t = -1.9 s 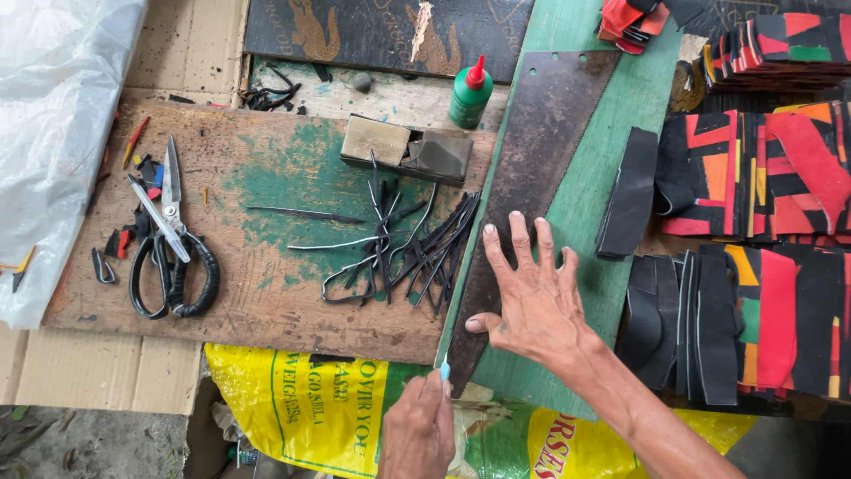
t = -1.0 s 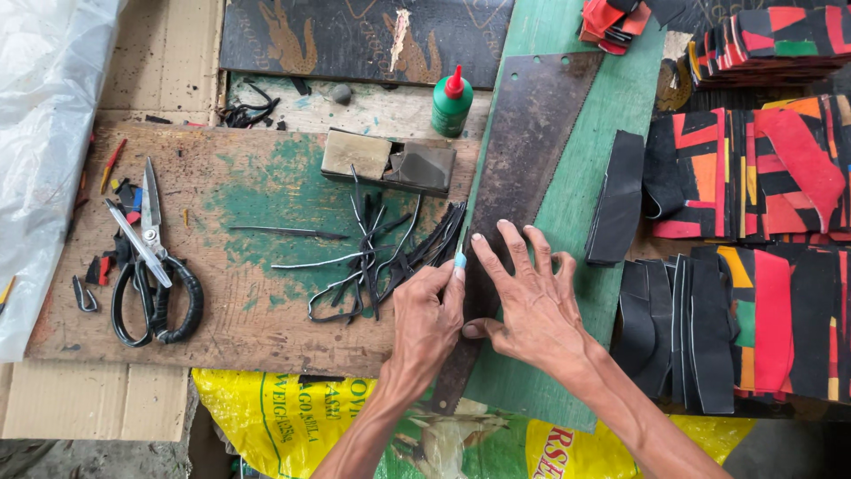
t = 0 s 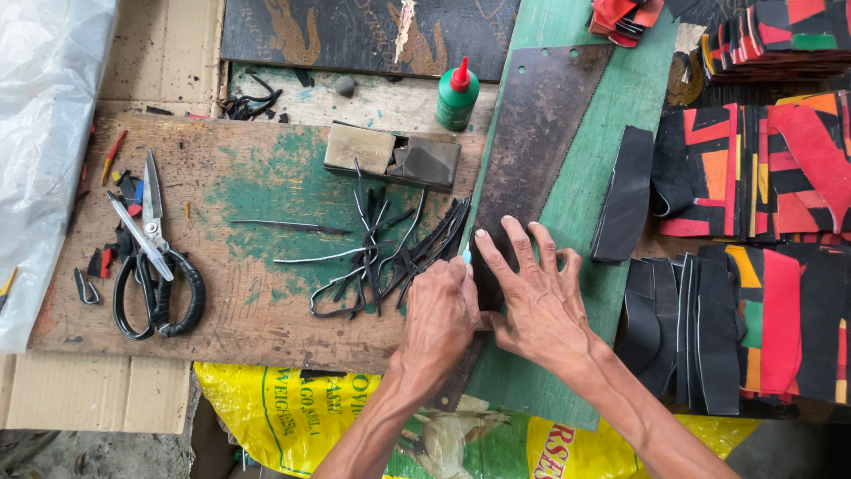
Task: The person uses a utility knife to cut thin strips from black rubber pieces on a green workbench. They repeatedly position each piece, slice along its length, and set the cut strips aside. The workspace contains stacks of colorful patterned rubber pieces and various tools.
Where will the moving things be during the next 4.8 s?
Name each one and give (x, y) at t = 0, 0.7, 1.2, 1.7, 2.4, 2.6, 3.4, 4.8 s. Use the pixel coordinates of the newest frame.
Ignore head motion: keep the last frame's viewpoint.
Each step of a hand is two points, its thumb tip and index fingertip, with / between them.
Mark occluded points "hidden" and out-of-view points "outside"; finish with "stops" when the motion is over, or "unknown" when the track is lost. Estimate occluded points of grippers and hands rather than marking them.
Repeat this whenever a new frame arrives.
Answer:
light blue utility knife: (467, 257) (422, 341) (305, 305) (342, 375) (327, 357) (323, 351) (328, 342) (390, 351)
rusty saw blade: (521, 184) (525, 190) (526, 198) (480, 195) (482, 188) (487, 191) (493, 179) (512, 186)
black rubber piece: hidden hidden hidden (466, 297) (466, 297) (475, 289) (563, 287) hidden
left hand: (465, 276)/(462, 277) (443, 345)/(427, 325) (321, 301)/(310, 292) (373, 374)/(366, 375) (362, 350)/(351, 348) (359, 345)/(347, 347) (361, 338)/(352, 338) (415, 352)/(408, 344)
right hand: (485, 323)/(477, 232) (478, 324)/(483, 236) (476, 325)/(485, 238) (498, 278)/(512, 243) (500, 298)/(527, 263) (477, 308)/(502, 279) (577, 336)/(595, 309) (682, 213)/(693, 195)

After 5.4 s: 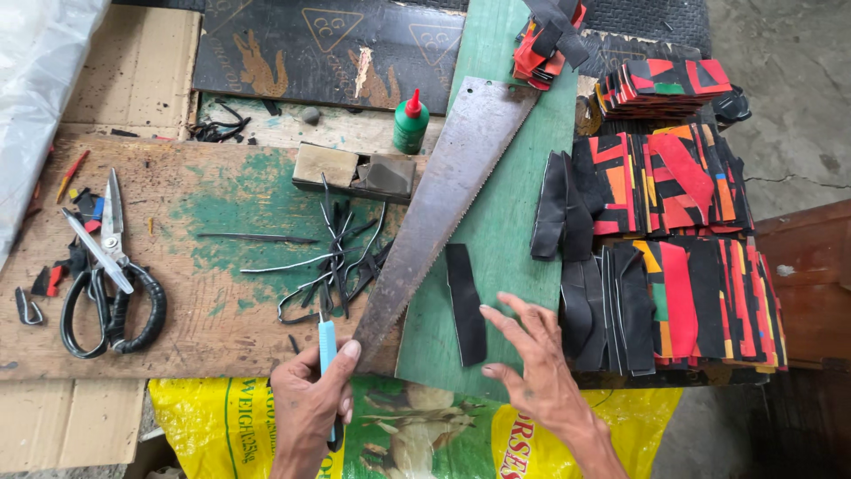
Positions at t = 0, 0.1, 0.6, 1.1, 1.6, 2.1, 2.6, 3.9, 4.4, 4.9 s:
light blue utility knife: (327, 346) (314, 340) (298, 333) (301, 337) (374, 386) (389, 391) (387, 387) (385, 385) (385, 385) (378, 330)
rusty saw blade: (439, 202) (435, 201) (426, 198) (428, 200) (460, 220) (466, 221) (465, 213) (464, 212) (462, 211) (462, 204)
black rubber piece: (465, 305) (465, 305) (429, 289) (428, 287) (425, 286) (422, 284) hidden hidden hidden hidden
left hand: (352, 346)/(357, 345) (341, 340)/(348, 337) (328, 334)/(334, 330) (331, 335)/(336, 331) (404, 385)/(403, 381) (413, 390)/(414, 397) (410, 388)/(412, 399) (408, 385)/(411, 404) (406, 384)/(410, 402) (381, 344)/(384, 322)
right hand: (487, 368)/(489, 313) (481, 367)/(477, 313) (419, 352)/(437, 304) (416, 351)/(434, 302) (472, 303)/(480, 276) (441, 275)/(451, 240) (440, 274)/(447, 237) (438, 274)/(444, 235) (427, 318)/(443, 233) (428, 323)/(441, 234)

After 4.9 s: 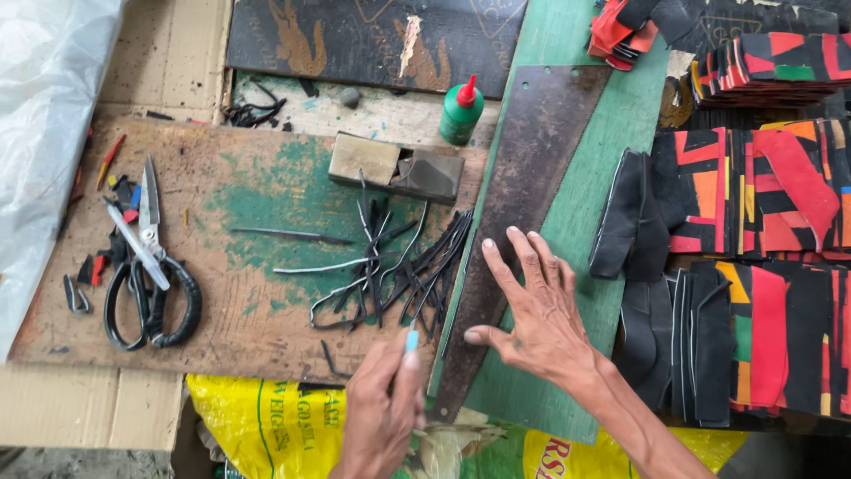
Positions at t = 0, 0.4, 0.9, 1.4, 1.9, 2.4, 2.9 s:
light blue utility knife: (411, 343) (471, 262) (471, 253) (466, 264) (454, 331) (437, 407) (468, 266)
left hand: (413, 362)/(418, 333) (471, 270)/(473, 256) (470, 261)/(474, 254) (463, 285)/(465, 287) (453, 353)/(456, 344) (436, 423)/(434, 401) (468, 272)/(470, 266)
right hand: (466, 340)/(488, 242) (488, 334)/(488, 241) (481, 335)/(487, 240) (486, 336)/(481, 240) (471, 346)/(482, 241) (463, 347)/(482, 242) (478, 341)/(480, 243)

